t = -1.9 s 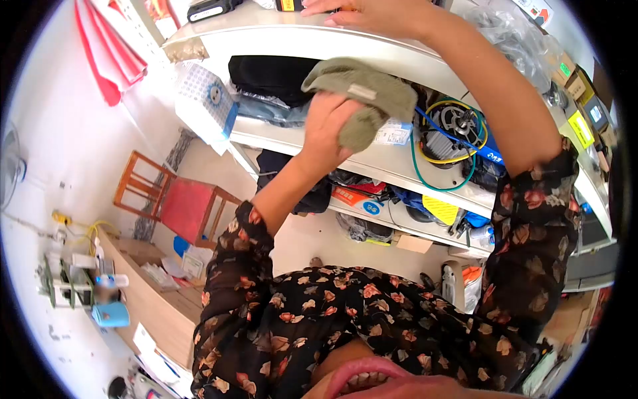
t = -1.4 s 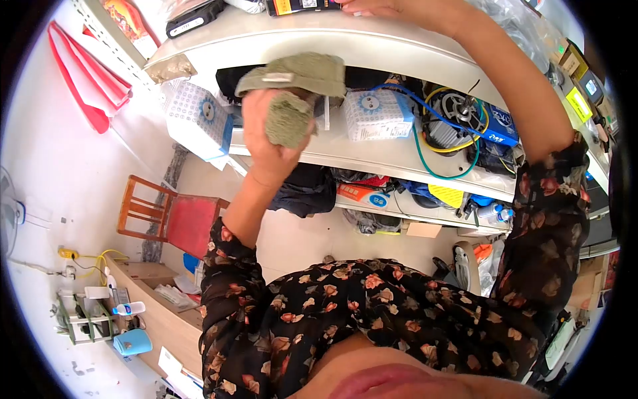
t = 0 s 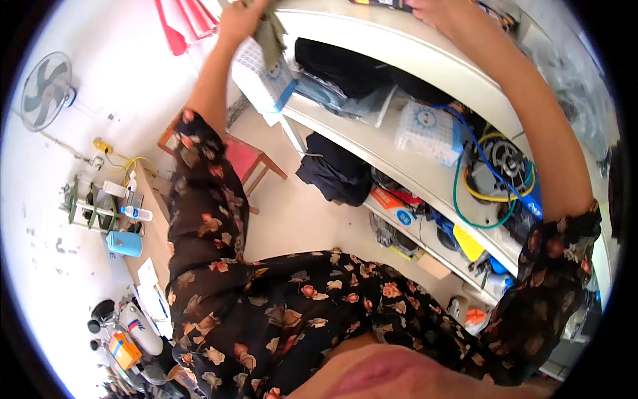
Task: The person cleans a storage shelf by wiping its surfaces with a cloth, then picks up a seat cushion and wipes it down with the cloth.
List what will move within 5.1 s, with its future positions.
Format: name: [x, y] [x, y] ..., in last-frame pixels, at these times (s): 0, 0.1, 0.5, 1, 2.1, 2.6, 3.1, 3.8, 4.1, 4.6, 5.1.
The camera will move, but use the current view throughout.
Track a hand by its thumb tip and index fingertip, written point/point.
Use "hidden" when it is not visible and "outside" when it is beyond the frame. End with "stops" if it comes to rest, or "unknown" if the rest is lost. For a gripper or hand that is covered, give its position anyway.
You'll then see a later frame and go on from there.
olive green cloth: [268, 32] [275, 27] [282, 44] [310, 50] hidden hidden hidden [430, 95] [523, 168] [422, 96] [553, 197]
left hand: outside/[251, 6] [273, 3]/[260, 8] [268, 5]/[265, 23] [310, 1]/[301, 6] unknown

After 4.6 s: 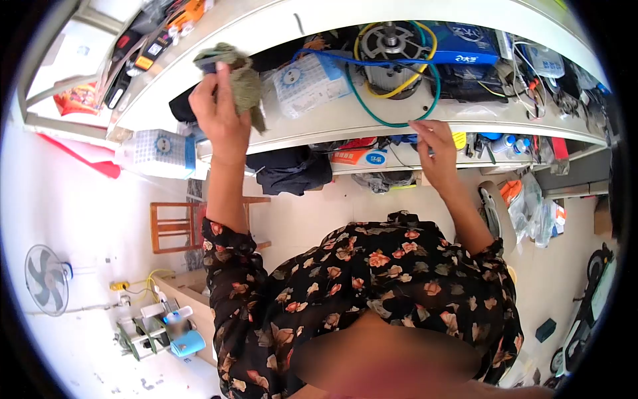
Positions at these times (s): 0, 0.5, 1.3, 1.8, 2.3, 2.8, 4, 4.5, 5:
olive green cloth: [236, 80] [451, 31] [217, 134] [392, 196] [353, 192] [255, 226] [105, 109] hidden hidden
left hand: [235, 93]/[225, 61] [420, 45]/[441, 14] [183, 129]/[177, 124] [383, 198]/[389, 177] [334, 218]/[330, 173] [260, 228]/[260, 202] [106, 112]/[110, 104] unknown
right hand: [424, 139]/[411, 122] [424, 144]/[412, 127] [487, 210]/[487, 196] [407, 210]/[406, 182] [377, 164]/[364, 154] [270, 252]/[246, 225] [226, 143]/[219, 130] [252, 124]/[246, 114] [271, 119]/[265, 108]

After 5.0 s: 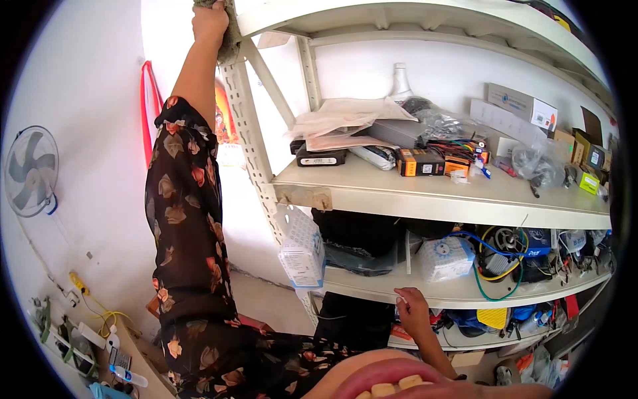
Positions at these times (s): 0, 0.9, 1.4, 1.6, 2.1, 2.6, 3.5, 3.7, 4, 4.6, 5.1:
olive green cloth: [225, 30] [414, 11] [433, 9] [396, 4] [340, 20] [558, 55] hidden hidden hidden hidden [567, 326]
left hand: [218, 1]/[209, 7] [407, 2]/outside [418, 4]/outside [387, 3]/outside [360, 26]/[331, 14] [549, 47]/[552, 16] unknown
right hand: [399, 299]/[396, 291] [421, 327]/[419, 320] [467, 340]/[464, 334] [479, 342]/[476, 336] [494, 366]/[493, 362] [491, 364]/[489, 359] [545, 362]/[544, 358] [543, 364]/[543, 359] [545, 364]/[545, 360] [547, 355]/[546, 351] [562, 342]/[554, 333]

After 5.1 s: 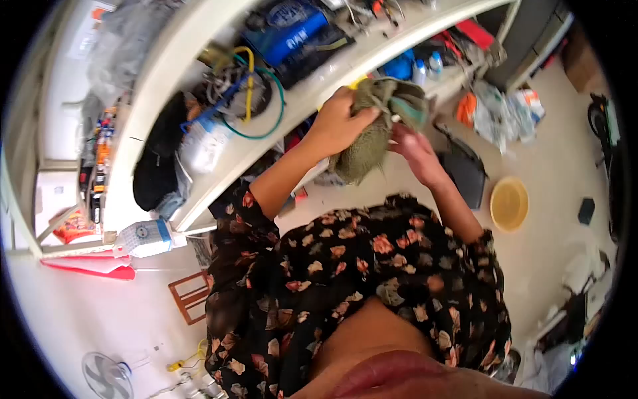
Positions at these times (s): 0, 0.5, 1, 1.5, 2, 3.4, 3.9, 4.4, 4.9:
olive green cloth: [379, 122] [341, 176] [343, 172] [368, 164] [352, 158] [402, 64] [451, 43] [401, 76] [428, 53]
left hand: [379, 112]/[371, 106] [314, 178]/[323, 179] [323, 169]/[320, 156] [350, 184]/[340, 161] [341, 161]/[346, 145] [272, 137]/[260, 118] [279, 134]/[267, 115] [276, 138]/[265, 118] [282, 134]/[271, 114]
right hand: [410, 136]/[394, 118] [352, 169]/[346, 170] [367, 157]/[374, 160] [379, 136]/[375, 139] [371, 129]/[362, 120] [383, 53]/[415, 56] [447, 28]/[466, 37] [395, 58]/[420, 64] [428, 42]/[443, 40]

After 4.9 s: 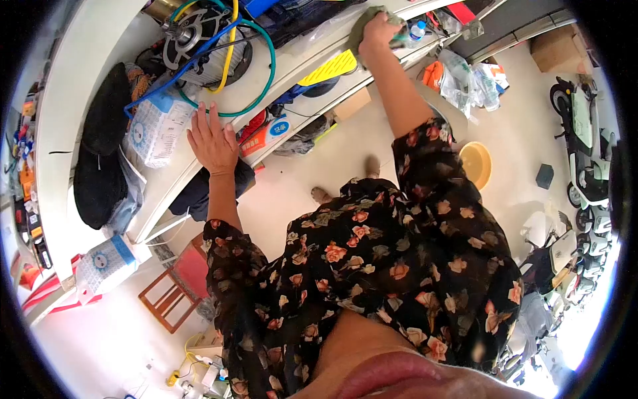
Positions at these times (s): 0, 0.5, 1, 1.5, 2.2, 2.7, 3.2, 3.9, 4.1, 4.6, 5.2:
olive green cloth: [375, 30] [368, 31] [384, 20] [290, 86] [348, 46] [229, 173] [229, 191] [239, 213] [219, 209] [232, 205] [230, 205]
left hand: [227, 123]/[214, 103] [230, 118]/[217, 97] [225, 122]/[213, 102] [228, 117]/[216, 98] [234, 189]/[221, 174] [230, 197]/[213, 189] [221, 200]/[227, 189] [229, 202]/[228, 199] [204, 210]/[199, 207] [222, 206]/[213, 193] [214, 213]/[219, 215]
right hand: [376, 20]/[390, 18] [371, 18]/[393, 23] [402, 4]/[418, 13] [270, 79]/[305, 74] [346, 28]/[361, 28] [225, 155]/[227, 144] [245, 215]/[227, 197] [233, 205]/[225, 198] [234, 198]/[232, 195] [222, 178]/[225, 180] [235, 161]/[234, 162]

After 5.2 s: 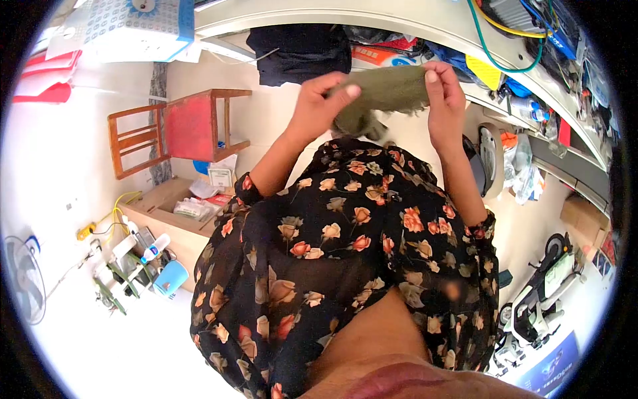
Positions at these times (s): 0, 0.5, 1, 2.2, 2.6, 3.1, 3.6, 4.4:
olive green cloth: [379, 98] [247, 48] [250, 54] [390, 55] [389, 9] [449, 85] [389, 53] [452, 73]
left hand: [354, 88]/[350, 93] [231, 27]/[225, 23] [229, 32]/[222, 20] [376, 25]/[376, 9] [404, 29]/[406, 19] [466, 50]/[471, 39] [392, 25]/[396, 14] [443, 28]/[450, 37]
right hand: [432, 72]/[421, 68] [421, 99]/[413, 95] [437, 111]/[429, 106] [443, 116]/[436, 111] [444, 122]/[437, 118] [444, 125]/[436, 122] [444, 127]/[437, 124] [468, 122]/[464, 113]

